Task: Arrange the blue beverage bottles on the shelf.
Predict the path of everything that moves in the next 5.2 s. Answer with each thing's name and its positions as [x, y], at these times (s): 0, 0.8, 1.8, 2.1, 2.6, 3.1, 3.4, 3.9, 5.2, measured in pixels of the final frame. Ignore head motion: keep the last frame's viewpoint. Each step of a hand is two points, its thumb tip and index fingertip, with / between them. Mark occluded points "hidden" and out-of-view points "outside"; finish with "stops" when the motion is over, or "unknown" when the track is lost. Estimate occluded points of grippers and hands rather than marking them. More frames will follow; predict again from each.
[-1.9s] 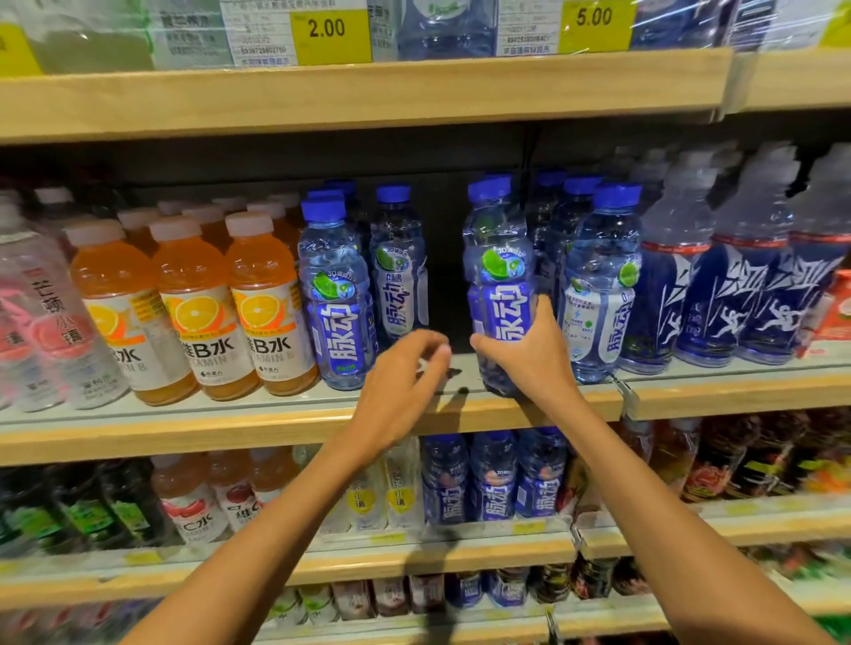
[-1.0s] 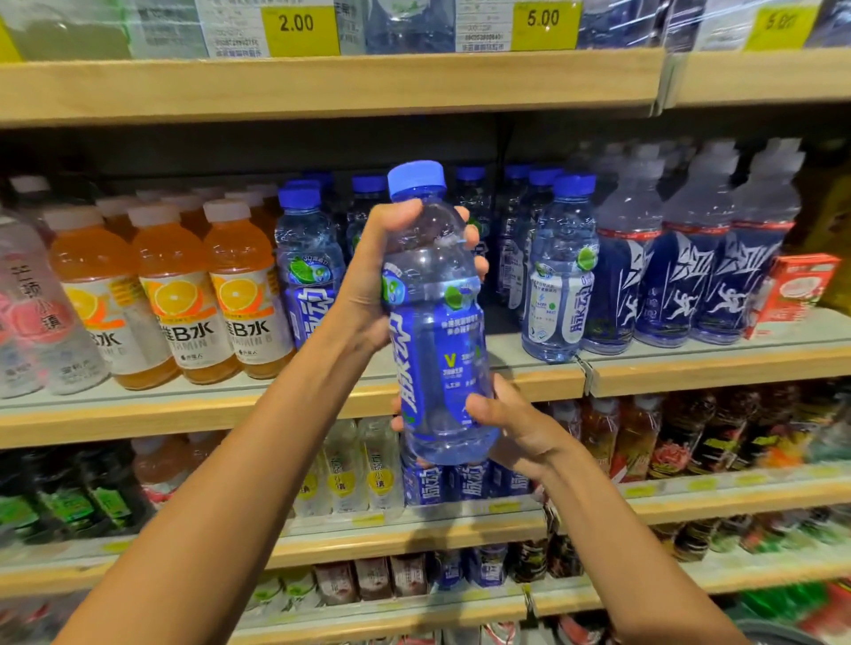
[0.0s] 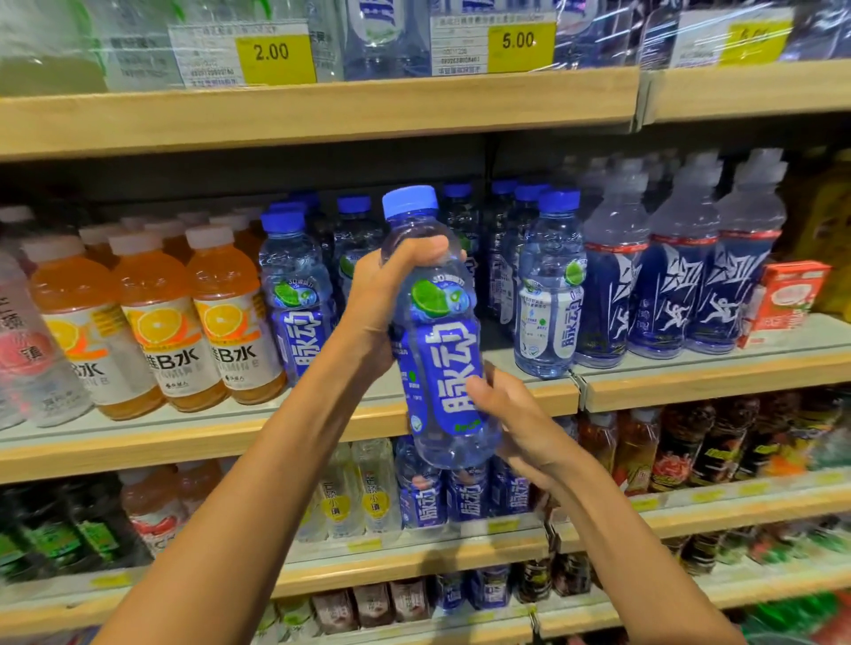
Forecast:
blue-label Mizone drink bottle: hidden hidden [95, 239] [129, 232] [214, 241] [224, 250] [245, 255] [277, 229] [277, 229]
blue-label Mizone drink bottle: [461, 226] [461, 226] [461, 226] [461, 226] [461, 226] [461, 226] [461, 226] [461, 226] [448, 259]
left hand: [453, 255]/[458, 253] [463, 242]/[441, 241] [350, 278]/[374, 293] [343, 399]/[345, 391] [353, 425]/[360, 401] [353, 425]/[360, 400] [353, 425]/[358, 398] [412, 414]/[408, 392] [427, 410]/[417, 390]
right hand: [453, 396]/[435, 366] [401, 398]/[451, 344] [386, 371]/[387, 347] [374, 342]/[384, 317] [352, 328]/[387, 301] [348, 323]/[374, 296] [350, 320]/[375, 294] [428, 307]/[452, 301] [425, 308]/[472, 290]

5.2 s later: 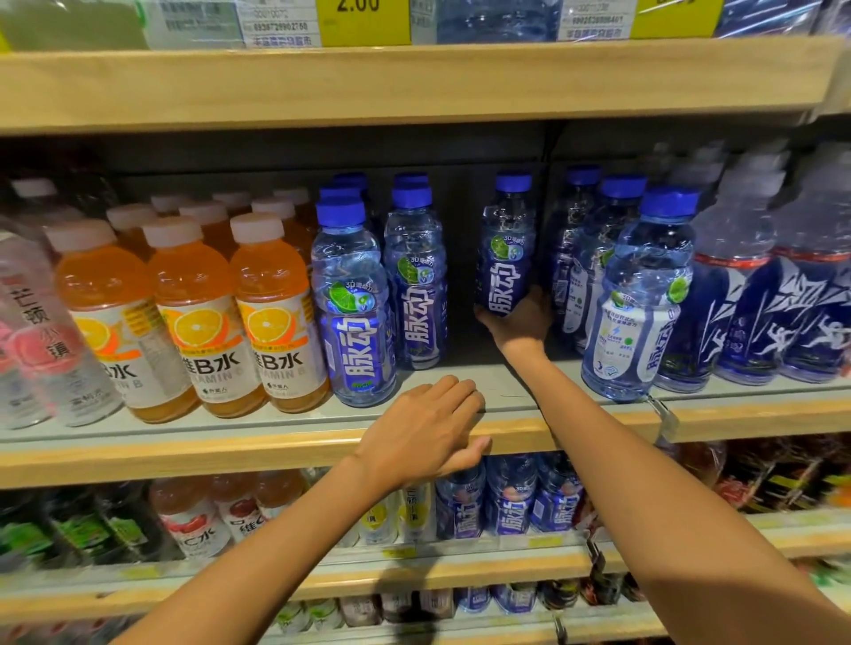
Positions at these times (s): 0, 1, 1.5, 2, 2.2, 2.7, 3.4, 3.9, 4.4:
blue-label Mizone drink bottle: [507, 255] [486, 327] [478, 332] [495, 332] [491, 332] [477, 335] [502, 333] [477, 344] [475, 356]
left hand: [491, 433]/[474, 405] [521, 251]/[499, 254] [485, 217]/[522, 240] [465, 229]/[471, 278] [526, 248]/[490, 257] [499, 249]/[507, 260] [496, 250]/[487, 243] [509, 251]/[501, 252] [489, 256]/[523, 255]
right hand: [476, 308]/[527, 289] [452, 414]/[493, 359] [515, 388]/[429, 385] [473, 400]/[470, 369] [447, 389]/[485, 363] [475, 413]/[469, 367] [462, 410]/[482, 372] [466, 412]/[480, 366] [450, 426]/[452, 380]

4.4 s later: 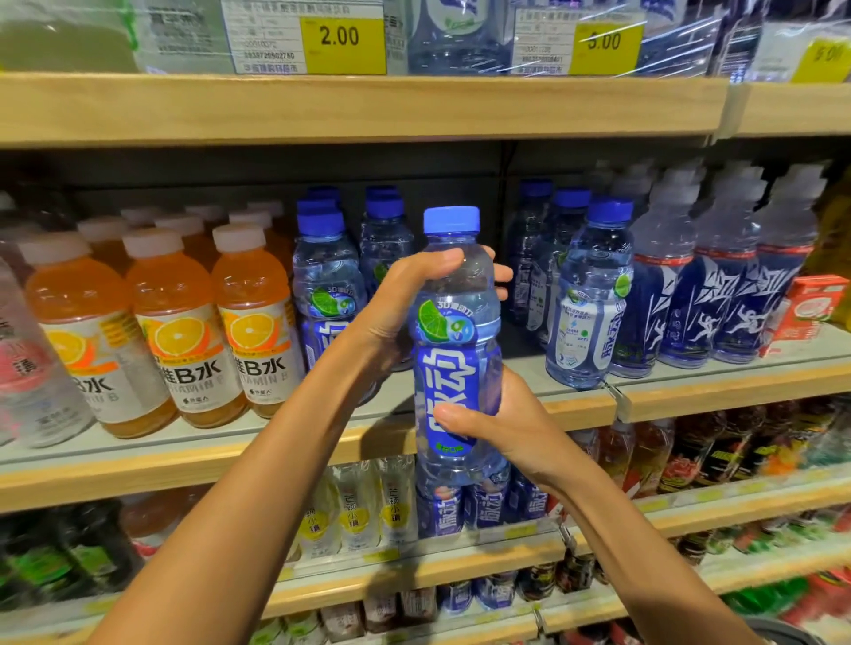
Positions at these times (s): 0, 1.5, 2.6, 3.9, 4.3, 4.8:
blue-label Mizone drink bottle: [456, 346] [401, 304] [426, 295] stops
white-label Mizone drink bottle: [590, 295] [590, 295] [579, 295] [532, 332] [561, 335] [544, 324]
left hand: [464, 257]/[491, 257] [391, 438]/[397, 417] [524, 417]/[507, 402] [564, 260]/[553, 255] [601, 241]/[599, 239] [564, 248]/[537, 257]
right hand: [434, 415]/[432, 375] [387, 358]/[414, 327] [550, 342]/[601, 318] [531, 390]/[533, 342] [563, 381]/[483, 384] [529, 382]/[528, 353]

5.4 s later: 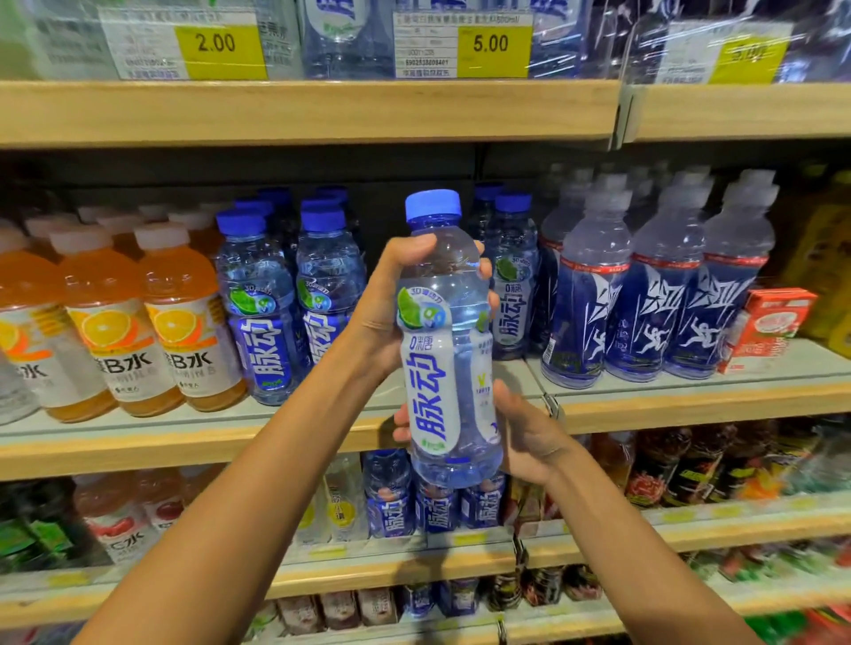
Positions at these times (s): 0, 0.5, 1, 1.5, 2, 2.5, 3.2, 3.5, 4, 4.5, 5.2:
white-label Mizone drink bottle: [445, 340] [462, 346] [443, 341] [436, 349] [442, 303] [430, 295] [404, 274] stops
white-label Mizone drink bottle: [512, 277] [512, 277] [512, 277] [512, 277] [512, 277] [512, 277] [512, 277] [512, 277] [507, 277] [497, 273] [485, 307]
left hand: [455, 248]/[490, 256] [451, 248]/[465, 265] [465, 252]/[460, 263] [453, 257]/[478, 267] [413, 406]/[408, 401] [417, 420]/[411, 405] [419, 420]/[412, 402] [420, 423]/[412, 405] [451, 423]/[437, 405] [451, 422]/[439, 405] [439, 305]/[441, 297]
right hand: [490, 400]/[423, 383] [446, 404]/[422, 372] [416, 390]/[450, 359] [423, 410]/[416, 371] [422, 353]/[438, 324] [414, 353]/[463, 323] [405, 320]/[424, 310] [428, 327]/[445, 314] [474, 327]/[522, 313] [465, 313]/[516, 301] [453, 347]/[494, 324]

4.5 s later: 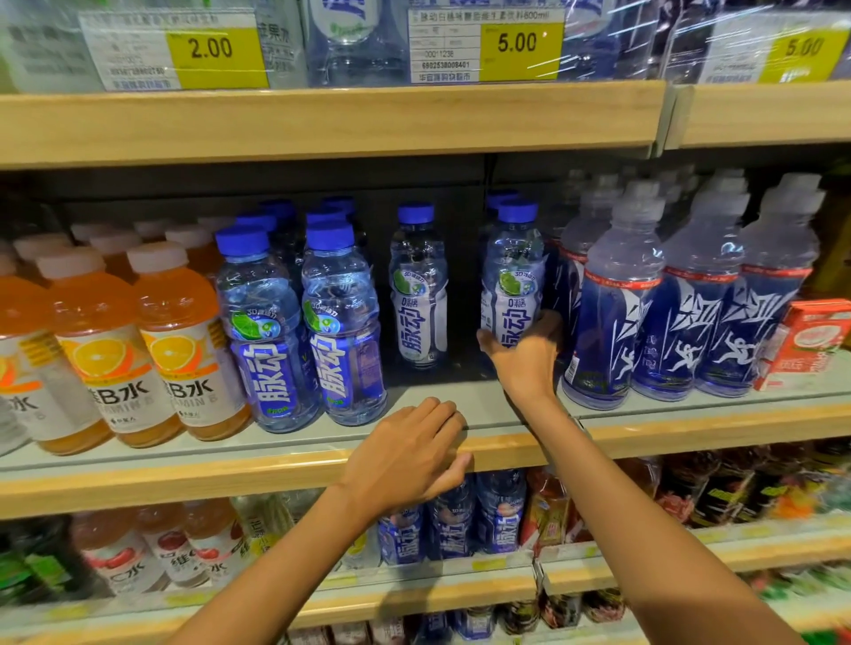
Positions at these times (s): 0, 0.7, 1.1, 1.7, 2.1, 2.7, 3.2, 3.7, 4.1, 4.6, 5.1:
white-label Mizone drink bottle: [513, 286] [505, 326] [466, 352] [454, 376] [478, 344] [456, 351] [447, 360] [465, 353] [452, 360] [454, 379] [461, 330]
left hand: [470, 450]/[455, 430] [459, 329]/[459, 318] [507, 290]/[470, 270] [469, 299]/[492, 270] [449, 268]/[443, 282] [481, 279]/[467, 282] [457, 278]/[499, 264] [493, 272]/[466, 273] [469, 266]/[466, 277] [465, 288]/[488, 296] [409, 433]/[407, 421]
right hand: [480, 328]/[534, 315] [471, 369]/[514, 344] [425, 412]/[469, 370] [471, 413]/[388, 415] [454, 404]/[453, 371] [446, 407]/[464, 375] [451, 453]/[401, 400] [416, 421]/[473, 375] [442, 426]/[457, 389] [425, 437]/[428, 387] [428, 378]/[445, 337]

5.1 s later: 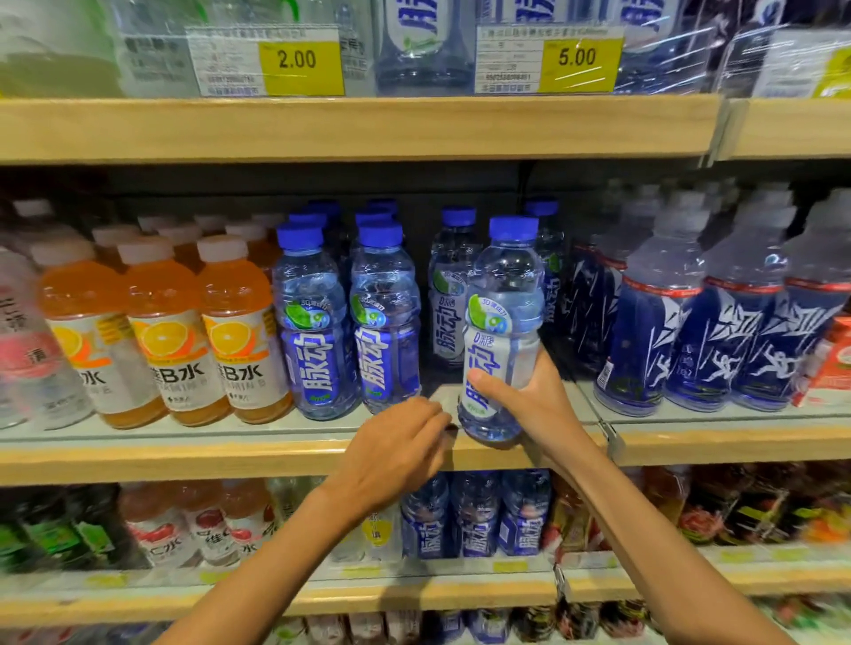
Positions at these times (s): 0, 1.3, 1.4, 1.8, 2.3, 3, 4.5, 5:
white-label Mizone drink bottle: [501, 330] [480, 288] stops
blue-label Mizone drink bottle: [547, 259] [547, 259] [547, 259] [543, 271] [538, 273] [574, 333] [552, 372] [563, 385]
left hand: [444, 427]/[441, 416] [485, 451]/[482, 424] [508, 453]/[500, 420] [513, 453]/[501, 422] [513, 453]/[500, 422] [489, 330]/[503, 334] [546, 280]/[522, 284] [541, 292]/[552, 293]
right hand: [467, 374]/[482, 337] [479, 344]/[501, 326] [509, 335]/[528, 322] [509, 325]/[559, 300] [502, 327]/[554, 305] [518, 379]/[553, 357] [477, 429]/[505, 389] [560, 428]/[480, 398]

